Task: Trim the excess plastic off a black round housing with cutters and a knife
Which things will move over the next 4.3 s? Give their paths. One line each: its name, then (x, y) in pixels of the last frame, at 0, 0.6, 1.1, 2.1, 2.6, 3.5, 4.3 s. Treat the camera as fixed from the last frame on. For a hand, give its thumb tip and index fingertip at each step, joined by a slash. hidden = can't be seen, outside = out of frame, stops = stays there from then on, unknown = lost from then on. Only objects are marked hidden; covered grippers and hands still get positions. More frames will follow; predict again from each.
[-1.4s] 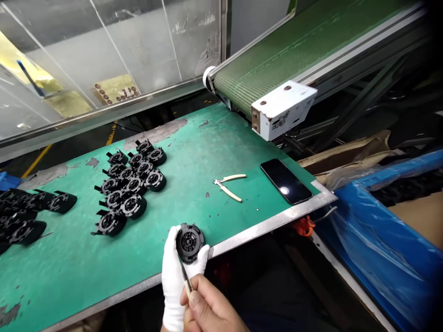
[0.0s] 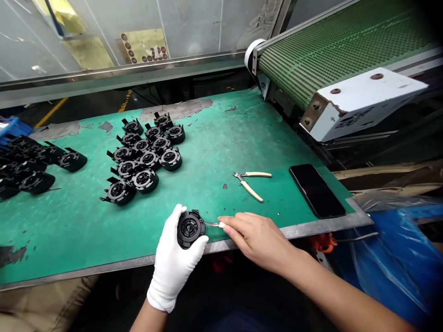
black round housing: (190, 228) (203, 270) (202, 258) (200, 259) (215, 267) (198, 256) (191, 258)
slim metal trimming knife: (220, 225) (232, 286) (221, 261) (226, 259) (241, 258) (214, 261) (212, 258)
left hand: (200, 235)/(179, 208) (188, 255)/(194, 241) (195, 255)/(194, 241) (193, 254)/(192, 244) (188, 290)/(181, 240) (209, 256)/(198, 240) (202, 260)/(196, 251)
right hand: (228, 226)/(220, 221) (222, 294)/(214, 258) (230, 262)/(221, 277) (226, 261)/(217, 266) (230, 255)/(216, 245) (220, 263)/(204, 261) (218, 259)/(208, 272)

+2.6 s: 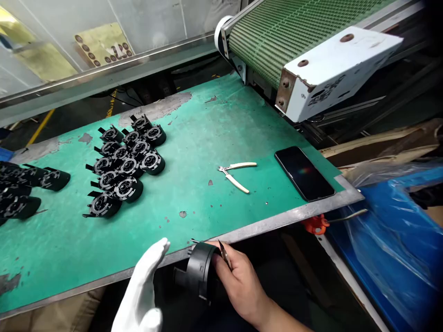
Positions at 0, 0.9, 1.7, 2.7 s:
black round housing: (199, 270) (184, 260) (179, 262) (181, 267)
slim metal trimming knife: (226, 256) (203, 262) (202, 259) (200, 257)
left hand: (161, 304)/(160, 249) (196, 258)/(183, 244) (192, 262)/(183, 255) (194, 268)/(191, 267)
right hand: (214, 255)/(201, 247) (207, 263)/(194, 262) (207, 259)/(199, 273) (204, 257)/(209, 273)

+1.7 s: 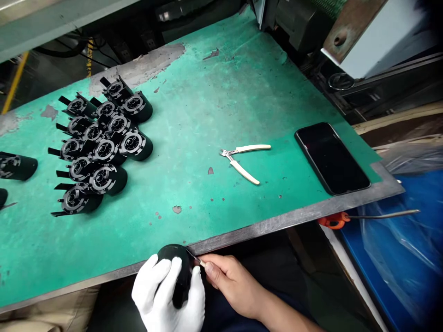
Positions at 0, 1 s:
left hand: (189, 264)/(177, 263) (191, 271)/(188, 276)
right hand: (206, 264)/(197, 277) (203, 261)/(209, 277)

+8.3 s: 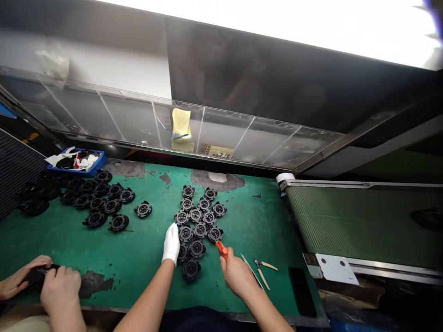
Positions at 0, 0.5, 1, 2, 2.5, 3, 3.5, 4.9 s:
orange air blow gun: (222, 250) (229, 253) (223, 248) (227, 229) (222, 220) (222, 212) (232, 203) (213, 227)
left hand: (134, 242)/(136, 234) (181, 225)/(177, 222) (174, 218)/(172, 216) unknown
right hand: (223, 261)/(225, 262) (228, 261)/(229, 263) (221, 255)/(223, 256) (229, 232)/(231, 235) (221, 222)/(222, 225) (220, 214)/(223, 217) (229, 204)/(230, 208) (213, 224)/(216, 227)

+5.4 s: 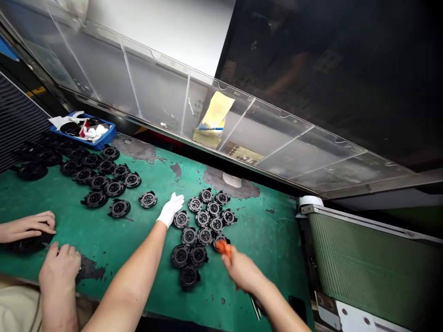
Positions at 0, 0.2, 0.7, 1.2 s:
orange air blow gun: (224, 248) (233, 256) (218, 292) (245, 290)
right hand: (225, 254)/(227, 253) (231, 262)/(234, 262) (223, 294)/(226, 289) (246, 299)/(247, 297)

